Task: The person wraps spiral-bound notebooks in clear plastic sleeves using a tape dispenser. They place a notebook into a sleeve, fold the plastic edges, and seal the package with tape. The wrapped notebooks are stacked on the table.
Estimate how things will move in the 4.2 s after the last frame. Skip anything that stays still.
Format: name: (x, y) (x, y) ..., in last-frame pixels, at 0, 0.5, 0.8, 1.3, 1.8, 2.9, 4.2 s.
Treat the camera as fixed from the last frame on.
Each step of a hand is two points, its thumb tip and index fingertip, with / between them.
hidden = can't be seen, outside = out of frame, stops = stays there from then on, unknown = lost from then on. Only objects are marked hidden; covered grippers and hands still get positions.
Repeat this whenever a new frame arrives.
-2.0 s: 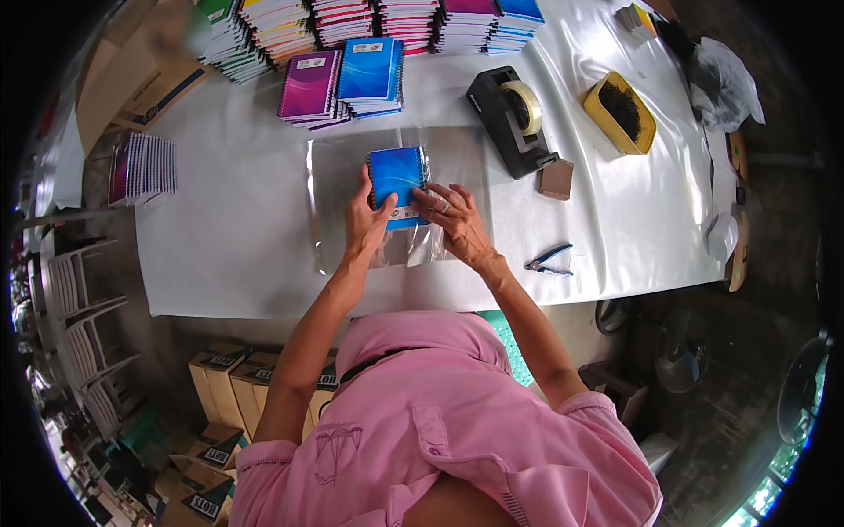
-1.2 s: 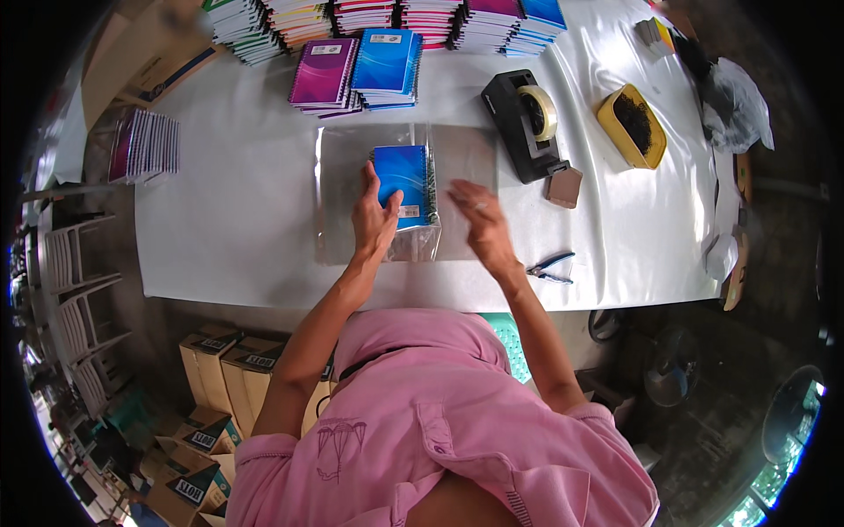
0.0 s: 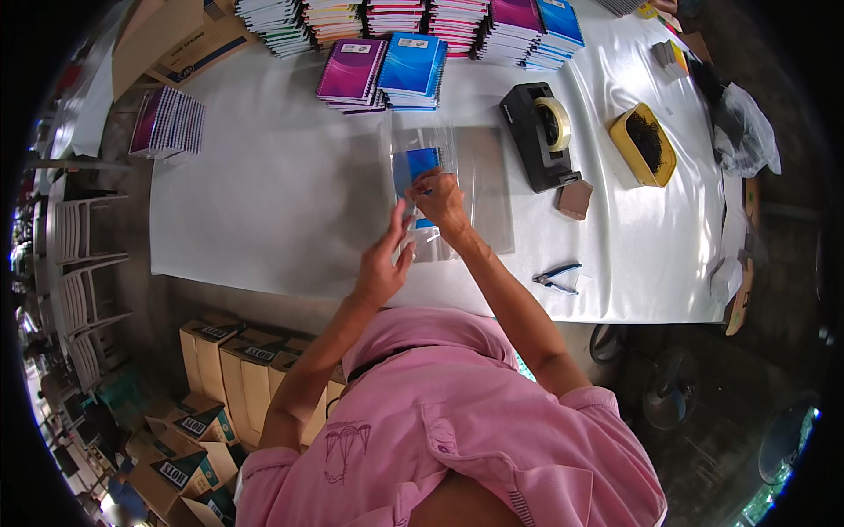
clear plastic wrapping sheet: (421, 187) (400, 193) (410, 191) (402, 192) (399, 189) (417, 190) (417, 179)
left hand: (413, 246)/(397, 200) (369, 179)/(340, 167) (400, 187)/(381, 177) (404, 180)/(369, 150) (354, 177)/(338, 147) (402, 181)/(428, 171) (414, 180)/(439, 171)
right hand: (406, 193)/(412, 194) (400, 201)/(416, 198) (396, 205)/(412, 203) (399, 202)/(414, 198) (407, 195)/(417, 190) (441, 206)/(428, 191) (457, 227)/(411, 214)

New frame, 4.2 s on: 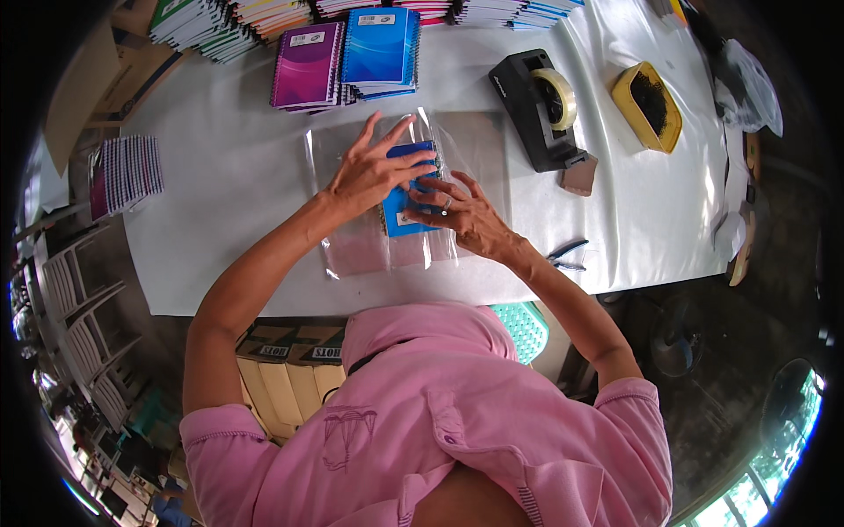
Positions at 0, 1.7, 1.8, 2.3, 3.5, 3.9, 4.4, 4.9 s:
left hand: (404, 178)/(432, 166) (402, 170)/(456, 103) (401, 169)/(455, 103) (406, 169)/(452, 108) (383, 223)/(394, 163) (384, 205)/(378, 165) (398, 195)/(399, 162) (396, 208)/(396, 176)
right hand: (459, 223)/(407, 218) (421, 192)/(439, 185) (410, 189)/(427, 180) (432, 190)/(457, 180) (418, 216)/(440, 160) (453, 223)/(478, 161) (431, 224)/(442, 171) (418, 214)/(440, 170)

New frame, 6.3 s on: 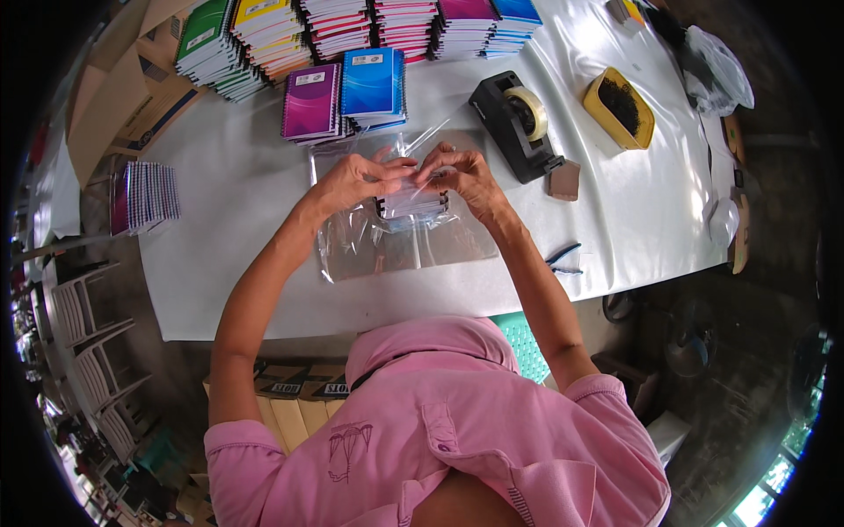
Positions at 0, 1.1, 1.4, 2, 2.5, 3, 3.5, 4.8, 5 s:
stack of spiral notebooks with blue and purple outer covers: (411, 196) (415, 203) (418, 204) (419, 203) (417, 204) (394, 199) (420, 201) (412, 197) (412, 205)
clear plastic wrapping sheet: (411, 192) (415, 203) (418, 204) (419, 203) (417, 204) (394, 199) (420, 201) (412, 192) (412, 201)
left hand: (400, 194)/(408, 181) (387, 229)/(412, 188) (389, 225)/(415, 186) (421, 213)/(427, 178) (400, 220)/(391, 130) (384, 195)/(341, 150) (347, 205)/(344, 171) (400, 196)/(399, 154) (394, 206)/(410, 175)
right hand: (427, 190)/(420, 179) (550, 181)/(551, 180) (477, 205)/(472, 210) (417, 223)/(429, 240) (418, 227)/(388, 202) (423, 226)/(427, 166) (467, 214)/(472, 179) (421, 191)/(425, 168) (420, 198)/(420, 185)

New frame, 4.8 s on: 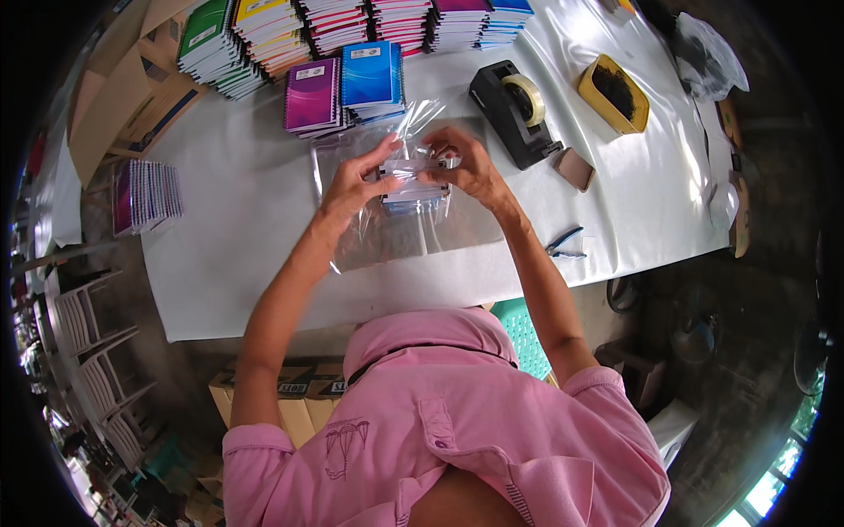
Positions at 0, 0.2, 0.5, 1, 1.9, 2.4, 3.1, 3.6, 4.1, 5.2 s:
stack of spiral notebooks with blue and purple outer covers: (414, 183) (414, 191) (416, 191) (418, 189) (415, 190) (418, 193) (419, 232) (185, 184) stops
clear plastic wrapping sheet: (414, 178) (414, 187) (416, 188) (418, 189) (415, 190) (418, 193) (419, 232) (185, 184) stops
small brown box: (574, 169) (574, 169) (574, 169) (574, 169) (620, 152) (597, 130) stops
left hand: (402, 182)/(399, 142) (397, 191)/(411, 162) (394, 209)/(410, 172) (391, 207)/(421, 180) (383, 210)/(418, 180) (398, 209)/(420, 173) (368, 213)/(368, 187) (392, 233)/(382, 204) (404, 238)/(398, 197) (424, 252)/(447, 211)
right hand: (423, 177)/(426, 154) (422, 183)/(422, 170) (424, 181)/(420, 174) (556, 135)/(562, 126) (498, 187)/(493, 186) (418, 213)/(419, 230) (432, 240)/(436, 228) (183, 187)/(209, 167) (281, 189)/(289, 181) (399, 83)/(412, 74)

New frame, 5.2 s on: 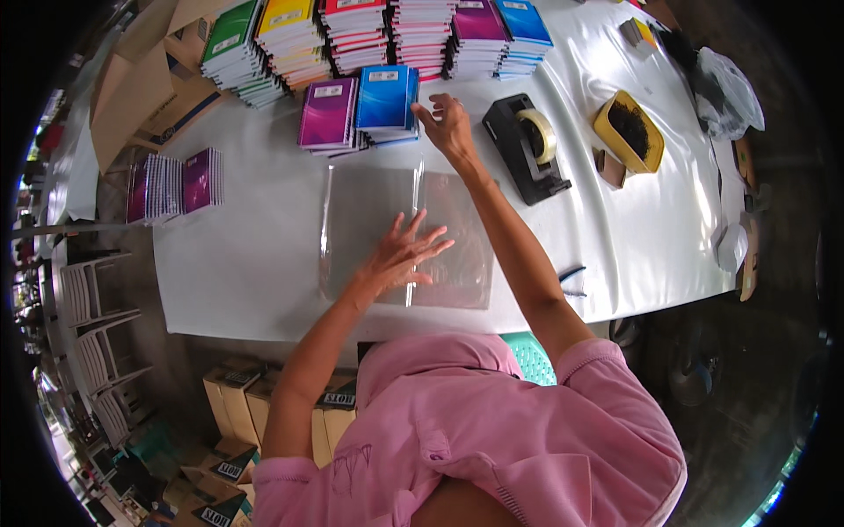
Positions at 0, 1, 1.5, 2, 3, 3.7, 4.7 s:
black tape dispenser: (525, 148) (516, 144) (516, 135) (515, 135) (511, 140) (503, 129) (503, 129)
purple spiral notebook: (477, 21) (477, 21) (477, 21) (477, 21) (477, 21) (477, 21) (502, 18)
left hand: (426, 279)/(451, 241) (431, 280)/(458, 251) (449, 272)/(469, 256) (452, 261)/(502, 238) (464, 251)/(499, 204) (447, 249)/(452, 209) (392, 130)/(406, 118)
right hand: (414, 109)/(428, 101) (515, 180)/(552, 169) (514, 166)/(555, 157) (512, 165)/(553, 156) (506, 175)/(543, 166) (499, 185)/(548, 169) (542, 42)/(540, 28)

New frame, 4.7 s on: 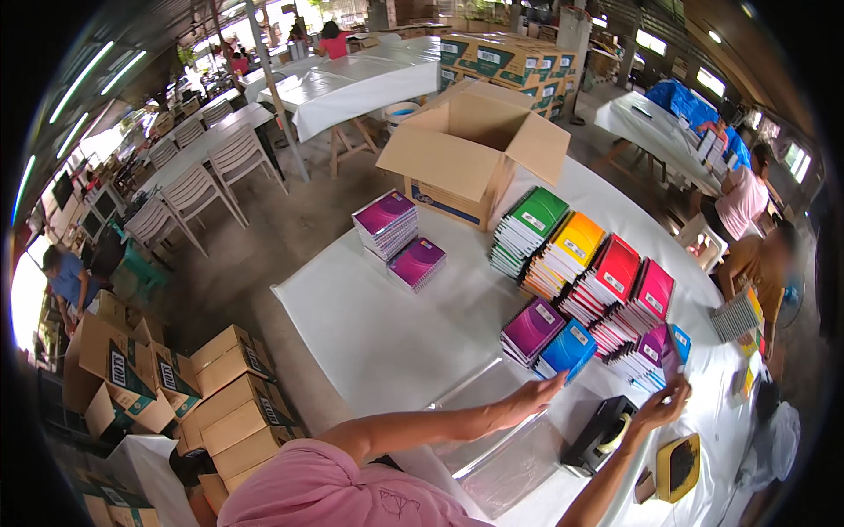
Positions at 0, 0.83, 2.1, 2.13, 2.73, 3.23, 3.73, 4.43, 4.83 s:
purple spiral notebook: (667, 356) (570, 327) hidden hidden hidden hidden hidden hidden hidden
pink spiral notebook: (654, 290) (661, 297) (488, 289) (487, 286) (472, 275) hidden hidden hidden hidden
red spiral notebook: (615, 270) (615, 270) (504, 321) (503, 318) (464, 314) (469, 325) (464, 322) (495, 335) hidden
yellow spiral notebook: (578, 241) (578, 241) (578, 233) (577, 234) (497, 298) (490, 303) (499, 288) (525, 323) hidden
green spiral notebook: (538, 213) (538, 213) (538, 213) (538, 213) (538, 213) (487, 259) (475, 283) (493, 270) hidden
green spiral notebook: hidden hidden hidden hidden hidden (532, 208) (537, 212) (511, 295) (514, 326)
yellow spiral notebook: hidden hidden hidden hidden (571, 234) (571, 234) (571, 234) (575, 236) (537, 286)
left hand: (562, 379)/(567, 373) (561, 290)/(583, 310) (494, 295)/(507, 301) (493, 294)/(505, 299) (486, 284)/(497, 287) (458, 261)/(493, 279) (457, 267)/(477, 273) (493, 278)/(510, 288) (502, 281)/(523, 289)
right hand: (674, 384)/(680, 375) (662, 301)/(666, 313) (554, 256)/(549, 243) (559, 257)/(555, 242) (514, 272)/(518, 259) (520, 255)/(509, 245) (527, 230)/(525, 213) (575, 264)/(572, 244) (549, 304)/(555, 283)

